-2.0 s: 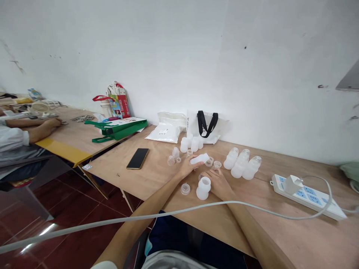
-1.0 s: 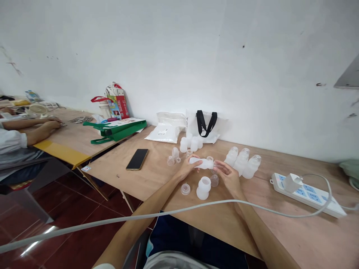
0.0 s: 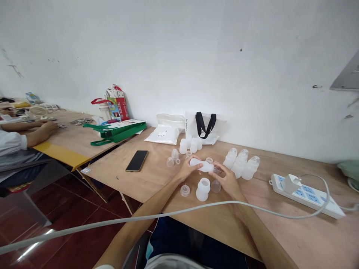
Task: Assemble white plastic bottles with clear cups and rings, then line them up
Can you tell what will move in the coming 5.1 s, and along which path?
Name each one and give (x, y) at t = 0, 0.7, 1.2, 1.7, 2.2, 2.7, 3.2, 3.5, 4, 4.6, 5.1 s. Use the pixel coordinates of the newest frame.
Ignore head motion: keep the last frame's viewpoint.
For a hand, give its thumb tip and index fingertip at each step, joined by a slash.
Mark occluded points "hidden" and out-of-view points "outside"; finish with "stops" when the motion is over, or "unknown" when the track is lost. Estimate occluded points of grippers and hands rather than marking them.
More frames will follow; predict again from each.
white plastic bottle: (201, 165) (201, 166) (199, 166) (200, 167) (202, 168) (202, 166) (204, 166) (200, 166) (196, 163) (196, 167) (193, 164)
clear screw ring with teat: (215, 168) (215, 168) (215, 169) (215, 168) (216, 168) (215, 166) (215, 161) (202, 155) (199, 156) (196, 159) (194, 158)
left hand: (204, 165)/(200, 162) (205, 166)/(201, 162) (203, 162)/(201, 163) (205, 170)/(202, 165) (209, 175)/(205, 164) (208, 174)/(204, 164) (208, 168)/(208, 169) (205, 166)/(209, 165) (204, 168)/(201, 164) (196, 157)/(194, 154) (192, 200)/(192, 189)
right hand: (210, 172)/(211, 164) (210, 171)/(211, 165) (209, 172)/(210, 164) (211, 173)/(212, 164) (217, 167)/(214, 165) (213, 169)/(213, 163) (213, 168)/(214, 160) (216, 168)/(213, 162) (214, 170)/(210, 169) (216, 173)/(209, 169) (216, 175)/(206, 171)

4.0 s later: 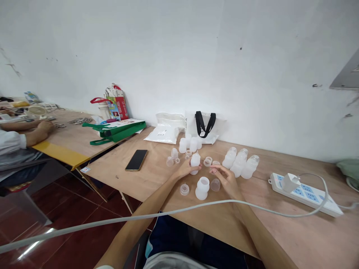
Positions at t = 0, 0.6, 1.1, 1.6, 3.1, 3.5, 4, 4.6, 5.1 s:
white plastic bottle: (202, 188) (202, 188) (202, 188) (202, 188) (210, 167) (208, 175) (204, 169) (204, 176) (202, 172)
clear screw ring with teat: (185, 189) (185, 189) (187, 191) (202, 166) (222, 164) (220, 173) (218, 169) (219, 179) (217, 172)
left hand: (203, 167)/(201, 163) (195, 156)/(194, 153) (191, 199)/(191, 188) (206, 169)/(206, 161) (215, 169)/(214, 159) (216, 178)/(212, 168) (209, 170)/(203, 165) (207, 177)/(202, 171) (205, 177)/(201, 169)
right hand: (214, 169)/(210, 168) (215, 172)/(209, 169) (215, 174)/(206, 170) (213, 176)/(210, 167) (223, 164)/(223, 159) (220, 167)/(217, 168) (218, 169)/(218, 168) (215, 169)/(216, 180) (213, 175)/(210, 168)

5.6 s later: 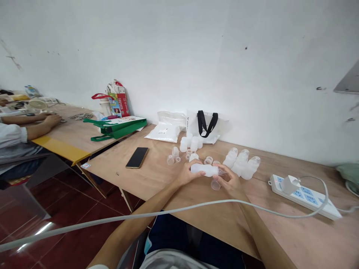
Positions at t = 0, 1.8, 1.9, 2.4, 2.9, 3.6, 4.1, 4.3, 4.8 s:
white plastic bottle: (194, 158) (194, 158) (198, 160) (205, 161) stops
white plastic bottle: (203, 170) hidden (197, 172) (202, 172) (203, 173) (204, 173) (208, 177) (208, 177) (205, 175)
clear screw ring with teat: (194, 155) (194, 155) (199, 156) (205, 156) stops
clear screw ring with teat: (217, 171) hidden (198, 165) (205, 165) (204, 165) (206, 168) (219, 176) hidden hidden
clear plastic cup cap: (215, 185) (215, 185) (215, 185) (215, 185) (215, 185) (214, 178) (218, 175) (220, 174) (217, 173)
right hand: (213, 176)/(213, 167) (214, 168)/(212, 162) (211, 169)/(210, 163) (217, 167)/(212, 162) (214, 169)/(215, 172) (208, 177)/(210, 178) unknown

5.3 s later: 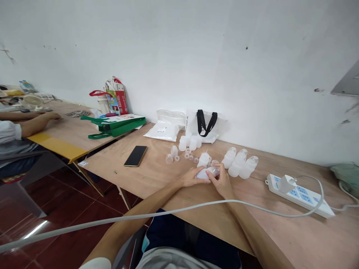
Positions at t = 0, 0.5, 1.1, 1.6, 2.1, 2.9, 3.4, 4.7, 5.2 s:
white plastic bottle: (204, 174) (205, 174) (204, 177) (204, 177) (204, 177) (204, 177) (204, 177) (204, 177) (211, 169)
clear screw ring with teat: (205, 155) (205, 155) (205, 155) (205, 155) (214, 163) hidden hidden hidden hidden
clear plastic cup cap: (214, 172) (212, 169) (207, 168) (207, 168) (207, 168) (207, 168) (207, 168) (207, 168) (215, 162)
clear plastic cup cap: hidden hidden hidden hidden (222, 164) (217, 166) (204, 155) (203, 156) (207, 156)
left hand: (210, 182)/(207, 176) (207, 182)/(207, 173) (200, 165)/(197, 158) (203, 167)/(203, 163) (205, 169)/(207, 167) (207, 168)/(208, 167) (203, 159)/(206, 160) (195, 152)/(200, 161) (206, 167)/(203, 168)
right hand: (208, 171)/(212, 167) (202, 176)/(211, 160) (211, 172)/(212, 161) (209, 172)/(206, 163) (223, 163)/(225, 159) (210, 165)/(214, 163) (212, 164)/(206, 164) (213, 171)/(209, 163) (205, 173)/(211, 163)

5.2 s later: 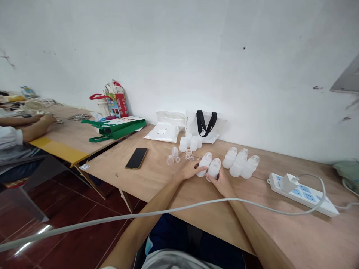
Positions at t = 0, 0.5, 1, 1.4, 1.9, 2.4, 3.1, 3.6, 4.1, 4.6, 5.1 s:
white plastic bottle: (204, 166) (219, 170) (228, 166) stops
white plastic bottle: (213, 170) (248, 180) (248, 174) stops
clear plastic cup cap: (216, 163) (254, 173) (254, 166) stops
clear plastic cup cap: (208, 157) (223, 162) (232, 157) stops
left hand: (208, 168)/(205, 169) (222, 180)/(219, 172) (230, 173)/(224, 171) (227, 172)/(223, 167) (198, 160)/(198, 158) (198, 163)/(198, 158) (198, 164)/(202, 161) (201, 166)/(201, 166) (201, 166)/(202, 162) (202, 167)/(203, 162) (203, 168)/(201, 167)
right hand: (207, 174)/(212, 163) (237, 184)/(246, 177) (243, 178)/(254, 175) (239, 182)/(242, 181) (212, 179)/(208, 179) (209, 170)/(206, 164) (206, 172)/(203, 168) (206, 172)/(202, 169) (206, 173)/(201, 166) (205, 174)/(201, 162) (205, 173)/(200, 165)

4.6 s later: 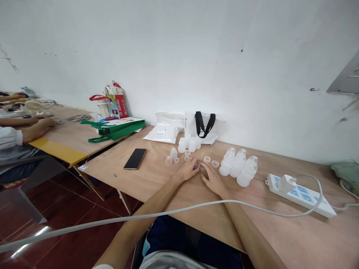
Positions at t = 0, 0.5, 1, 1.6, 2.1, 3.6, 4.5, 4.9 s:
translucent screw ring: (207, 160) (207, 160) (207, 160) (207, 160) (207, 159) hidden (193, 173) (191, 169)
translucent screw ring: hidden hidden hidden hidden hidden hidden (171, 180) (182, 183)
small clear silicone teat: (199, 166) (196, 167) hidden hidden hidden hidden (179, 170) (179, 170)
left hand: (200, 167)/(201, 163) (201, 169)/(199, 168) (199, 170)/(197, 170) (191, 169)/(195, 169) (192, 166)/(195, 161) (188, 169)/(192, 168) (173, 182)/(172, 173) (182, 188)/(183, 186)
right hand: (203, 175)/(199, 163) (203, 174)/(198, 165) (203, 173)/(198, 168) (204, 173)/(199, 168) (203, 169)/(200, 162) (194, 180)/(189, 177) (194, 179)/(189, 176) (193, 177)/(187, 169)

